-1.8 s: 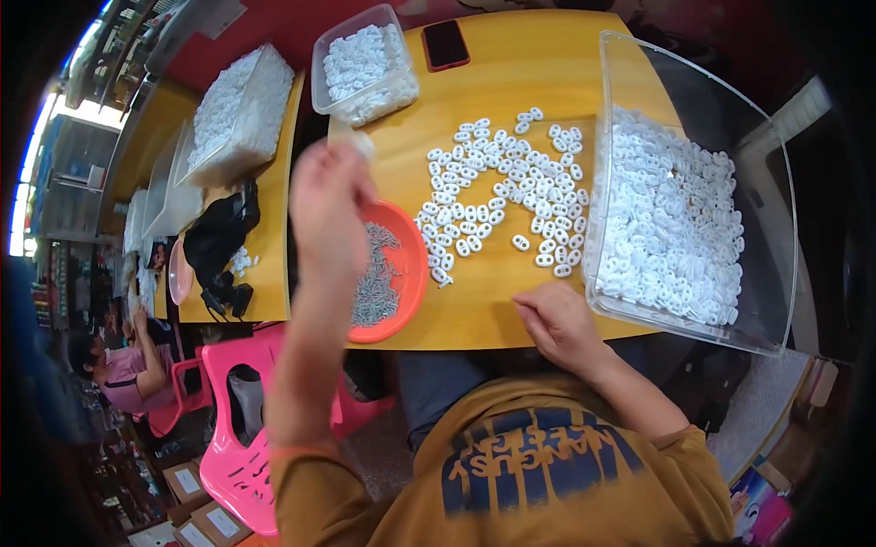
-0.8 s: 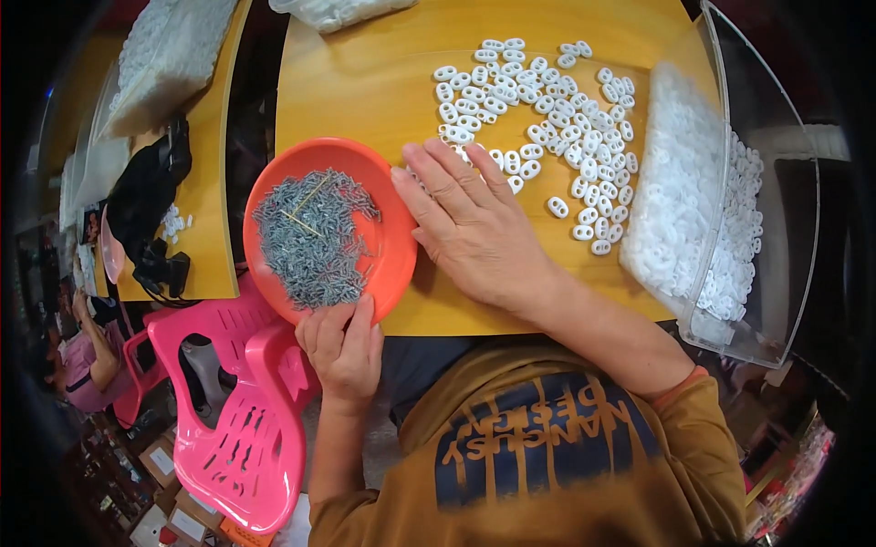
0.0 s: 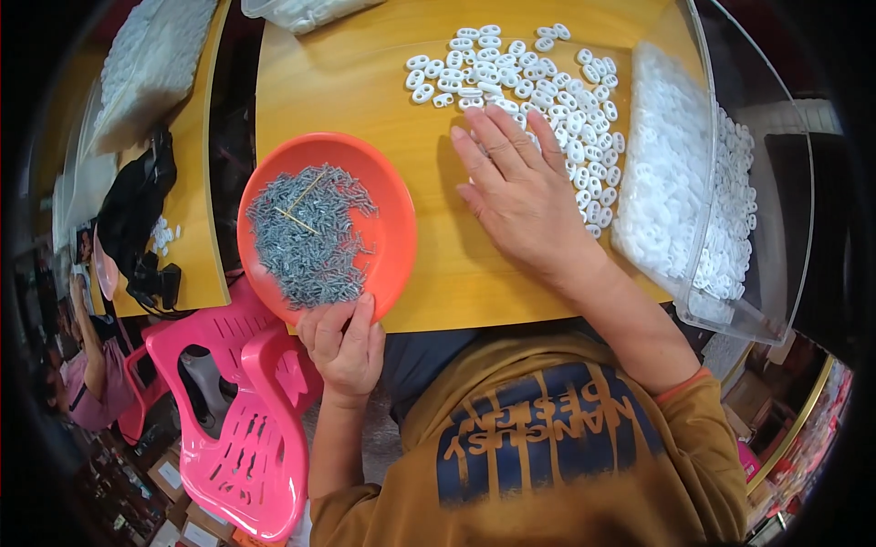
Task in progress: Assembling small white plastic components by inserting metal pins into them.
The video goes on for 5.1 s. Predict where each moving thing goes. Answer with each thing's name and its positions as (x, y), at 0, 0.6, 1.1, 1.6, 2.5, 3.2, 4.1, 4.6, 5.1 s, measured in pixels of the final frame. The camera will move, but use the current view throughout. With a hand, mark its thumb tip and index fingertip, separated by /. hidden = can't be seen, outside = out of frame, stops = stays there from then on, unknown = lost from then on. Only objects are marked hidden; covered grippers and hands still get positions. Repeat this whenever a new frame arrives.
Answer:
white oval two-hole plastic shell: hidden (492, 207) (495, 222) (500, 247) (538, 383) (479, 338) (470, 311) stops
left hand: (366, 321)/(366, 295) (489, 273)/(500, 237) (479, 240)/(492, 206) (486, 262)/(485, 236) (507, 376)/(521, 355) (475, 343)/(481, 322) (472, 330)/(469, 304) (473, 322)/(472, 298) (487, 311)/(486, 293)
right hand: (470, 189)/(462, 137) (544, 307)/(536, 287) (539, 309)/(531, 288) (540, 306)/(532, 286) (542, 387)/(542, 368) (516, 186)/(507, 161) (516, 151)/(507, 127) (463, 109)/(454, 87) (459, 112)/(448, 99)

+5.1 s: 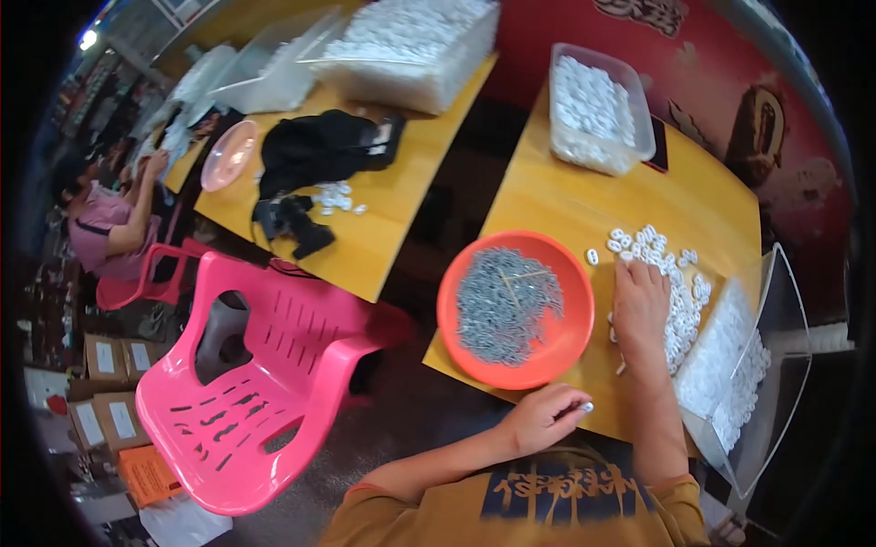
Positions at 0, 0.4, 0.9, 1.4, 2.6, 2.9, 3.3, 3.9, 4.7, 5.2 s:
white oval two-hole plastic shell: (586, 406) (595, 401) (598, 397) (602, 393) stops
white plastic plunger insert: hidden hidden hidden (631, 280) (494, 428) (493, 418) (484, 415) (491, 419) (491, 414) hidden
left hand: (584, 412)/(587, 401) (590, 407)/(592, 396) (598, 393)/(598, 392) (595, 407)/(595, 397) (492, 428)/(489, 422) (483, 416)/(489, 411) (478, 413)/(481, 409) (486, 418)/(490, 414) (482, 412)/(486, 398) (532, 422)/(533, 417)
right hand: (624, 281)/(622, 269) (633, 274)/(632, 278) (623, 258)/(623, 257) (630, 290)/(629, 277) (512, 434)/(509, 421) (561, 336)/(567, 332) (554, 335)/(561, 333) (557, 332)/(561, 330) (554, 376)/(548, 352) (551, 417)/(553, 387)

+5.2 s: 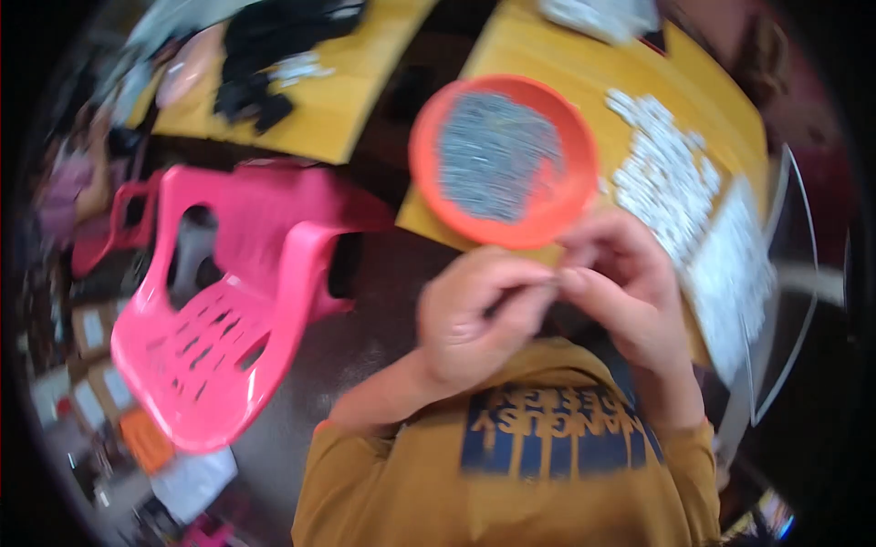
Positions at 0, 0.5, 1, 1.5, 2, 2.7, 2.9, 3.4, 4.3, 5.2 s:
white plastic plunger insert: hidden hidden hidden hidden (503, 315) (488, 314) (501, 331) (543, 382) (527, 456) (611, 370)
left hand: (542, 287)/(543, 276) (546, 302)/(546, 299) (602, 307)/(597, 294) (610, 315)/(614, 309) (501, 319)/(506, 302) (489, 321)/(494, 303) (501, 339)/(506, 320) (540, 391)/(547, 371) (521, 464)/(537, 443) (596, 383)/(622, 344)
right hand: (569, 274)/(568, 233) (567, 294)/(558, 289) (627, 326)/(613, 333) (648, 344)/(640, 348) (524, 340)/(522, 345) (524, 357)/(521, 360) (534, 369)/(530, 372) (571, 387)/(568, 391) (582, 428)/(580, 429) (639, 374)/(630, 374)

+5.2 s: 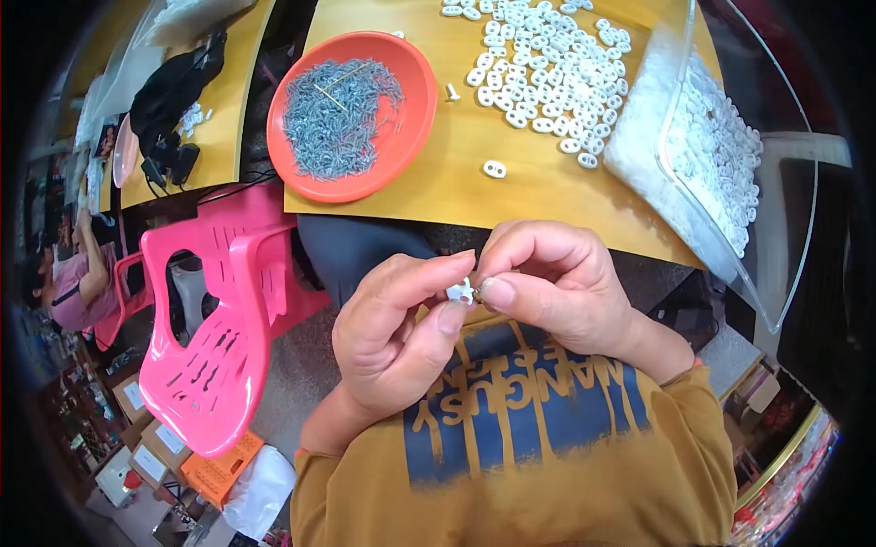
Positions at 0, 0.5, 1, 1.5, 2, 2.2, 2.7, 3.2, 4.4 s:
white oval two-hole plastic shell: (494, 170) (494, 170) (494, 170) (494, 170) (486, 172) (479, 187) (467, 191) (457, 203) (460, 225)
white plastic plunger insert: (460, 291) (452, 243) (458, 243) (457, 246) (428, 227) (425, 224) (429, 217) (436, 219) (452, 238)
small metal spring pin: (476, 291) (465, 236) (468, 243) (469, 248) (440, 227) (439, 223) (445, 215) (449, 217) hidden
left hand: (454, 310)/(455, 255) (452, 261)/(451, 209) (459, 256)/(464, 213) (452, 257)/(460, 228) (422, 240)/(427, 208) (420, 236)/(422, 201) (434, 236)/(423, 192) (438, 234)/(434, 199) (443, 251)/(450, 199)
right hand: (492, 288)/(481, 291) (480, 232)/(475, 234) (483, 229)/(480, 237) (484, 251)/(482, 244) (503, 183)/(494, 161) (483, 195)/(474, 171) (493, 191)/(457, 168) (477, 220)/(449, 179) (481, 234)/(468, 216)

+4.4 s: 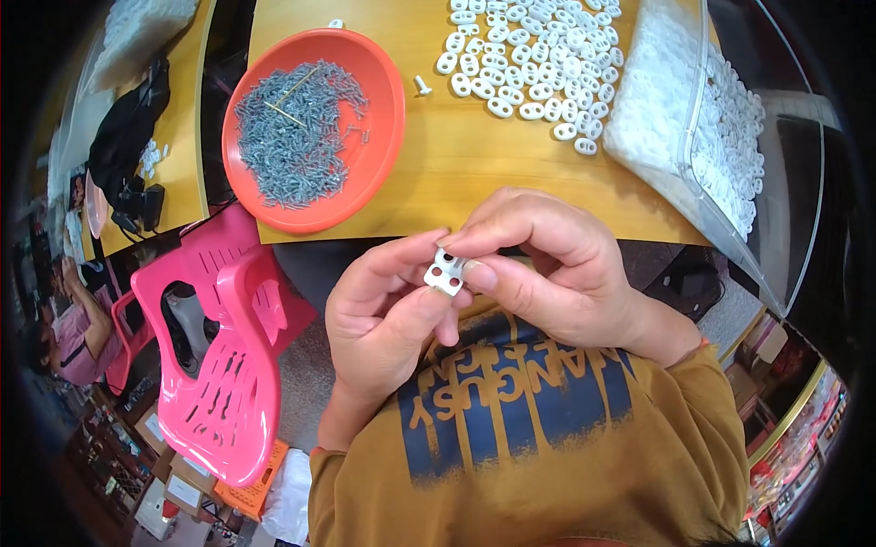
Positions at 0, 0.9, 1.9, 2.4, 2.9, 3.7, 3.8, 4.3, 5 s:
white oval two-hole plastic shell: (450, 263) (468, 281) (483, 300) (497, 300) (497, 304) (501, 302) (501, 301) (504, 287) (401, 213)
white plastic plunger insert: (442, 279) (463, 297) (480, 314) (494, 314) (496, 315) (498, 313) (498, 312) (504, 292) (402, 221)
left hand: (434, 291)/(434, 228) (449, 306)/(454, 241) (479, 334)/(473, 271) (474, 329)/(475, 270) (477, 331)/(476, 277) (489, 332)/(476, 287) (490, 332)/(476, 286) (500, 315)/(491, 275) (385, 222)/(380, 202)
right hand: (475, 274)/(458, 255) (483, 299)/(463, 272) (504, 334)/(485, 291) (511, 350)/(485, 288) (508, 346)/(480, 285) (506, 329)/(491, 283) (507, 328)/(491, 283) (511, 312)/(499, 271) (491, 237)/(481, 203)

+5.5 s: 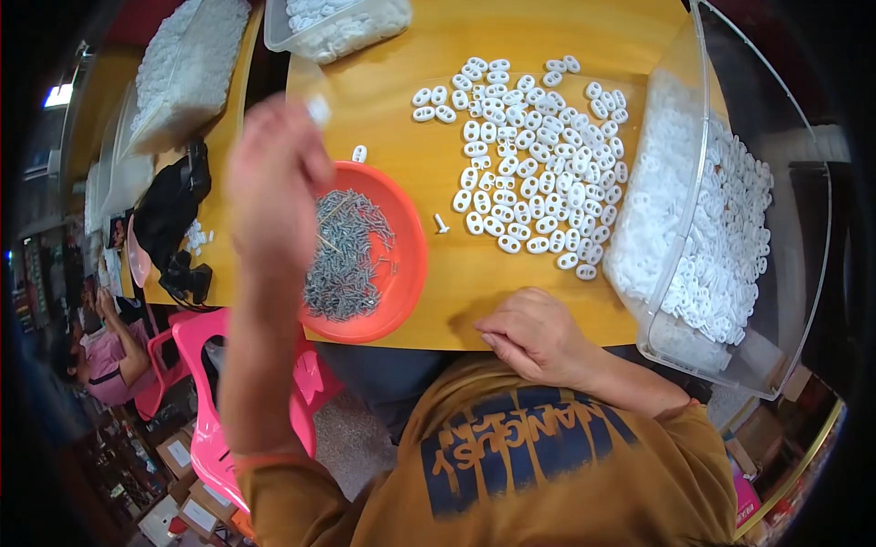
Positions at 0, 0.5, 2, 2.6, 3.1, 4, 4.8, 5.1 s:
white plastic plunger insert: hidden hidden hidden (457, 382) (451, 385) (431, 377) (321, 344) (332, 333)
left hand: (306, 120)/(309, 107) (345, 136)/(344, 125) (496, 197)/(492, 189) (458, 390)/(458, 375) (449, 392)/(451, 378) (428, 385)/(431, 370) (330, 349)/(317, 332) (335, 335)/(318, 330)
right hand: (493, 341)/(487, 326) (492, 344)/(488, 330) (489, 338)/(484, 327) (439, 310)/(436, 300) (385, 245)/(374, 231) (374, 248)/(363, 241) (319, 337)/(316, 313) (324, 335)/(322, 311)

